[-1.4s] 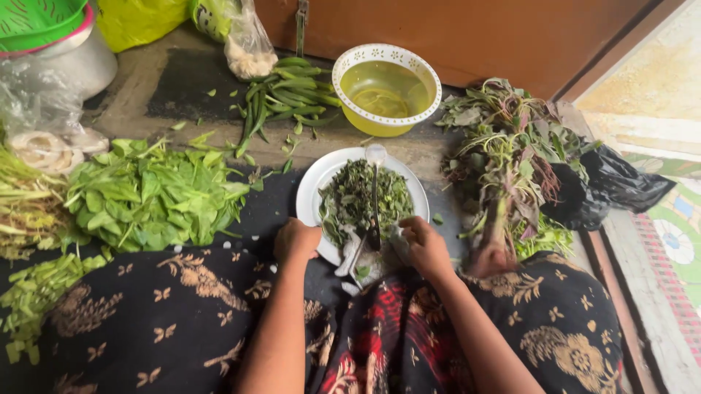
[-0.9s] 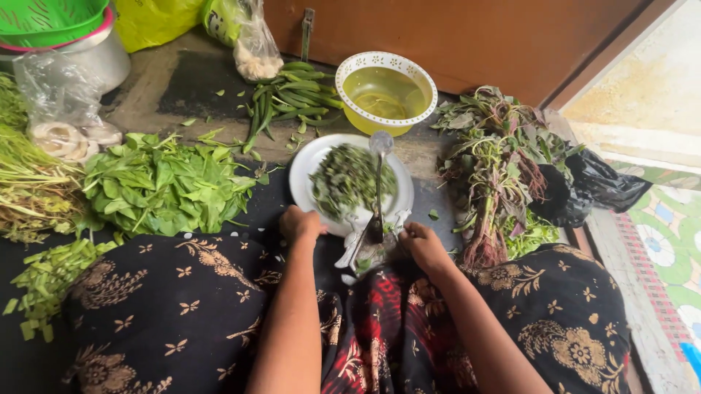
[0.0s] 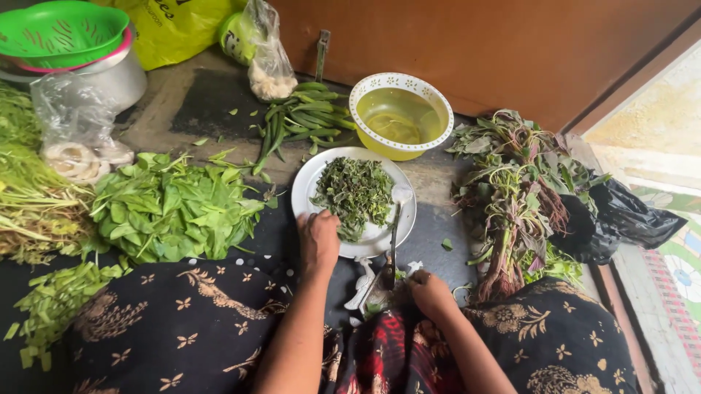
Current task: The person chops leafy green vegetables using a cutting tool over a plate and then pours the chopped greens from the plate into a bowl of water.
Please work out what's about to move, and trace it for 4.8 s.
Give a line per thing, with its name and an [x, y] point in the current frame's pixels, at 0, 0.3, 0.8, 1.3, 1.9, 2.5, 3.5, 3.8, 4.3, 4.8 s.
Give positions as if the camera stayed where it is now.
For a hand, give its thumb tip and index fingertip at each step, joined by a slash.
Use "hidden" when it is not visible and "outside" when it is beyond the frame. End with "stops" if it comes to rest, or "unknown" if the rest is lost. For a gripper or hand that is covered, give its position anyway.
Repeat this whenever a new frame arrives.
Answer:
small bunch of green leaves: hidden hidden [341, 201] [334, 194] [382, 206] [393, 217] [390, 229] [387, 230] [387, 240] [395, 228]
left hand: [335, 225]/[338, 222] [339, 211]/[342, 209] [332, 209]/[330, 201] [336, 212]/[333, 205] [389, 231]/[386, 214] [389, 239]/[391, 238] [395, 252]/[400, 243] [387, 248]/[390, 242] [386, 254]/[385, 252] [384, 246]/[383, 243]
right hand: [410, 282]/[412, 281] [412, 279]/[416, 278] [394, 255]/[384, 241] [356, 212]/[354, 204] [398, 229]/[393, 220] [400, 240]/[394, 224] [400, 243]/[399, 232] [395, 250]/[395, 237] [395, 259]/[396, 250] [396, 251]/[398, 246]

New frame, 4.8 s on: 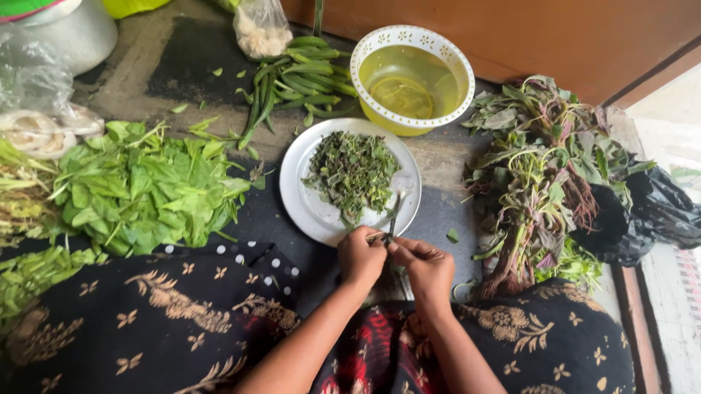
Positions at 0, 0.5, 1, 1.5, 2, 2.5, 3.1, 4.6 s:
white round plate: [350, 182] [350, 182] [350, 182] [350, 182] [350, 182] [355, 199] [329, 197] [429, 102]
yellow bowl with white patterned rim: [412, 80] [412, 80] [412, 80] [412, 80] [412, 80] [412, 80] [412, 80] [454, 159]
pile of chopped greens: [353, 173] [353, 173] [353, 173] [353, 173] [353, 173] [356, 187] [333, 186] [431, 165]
small bunch of green leaves: [387, 240] [393, 244] [397, 245] [394, 242] [387, 254] [384, 92] [384, 92] hidden
left hand: [381, 239]/[379, 235] [381, 255]/[382, 252] [380, 255]/[385, 249] [378, 248]/[379, 240] [375, 247]/[379, 246] [314, 197]/[290, 185] [280, 218]/[275, 216] [364, 92]/[374, 79]
right hand: [394, 247]/[396, 240] [392, 259]/[390, 251] [391, 259]/[392, 252] [390, 249]/[391, 246] [384, 261]/[385, 254] [454, 104]/[449, 92] [471, 232]/[477, 213] [448, 216]/[489, 187]

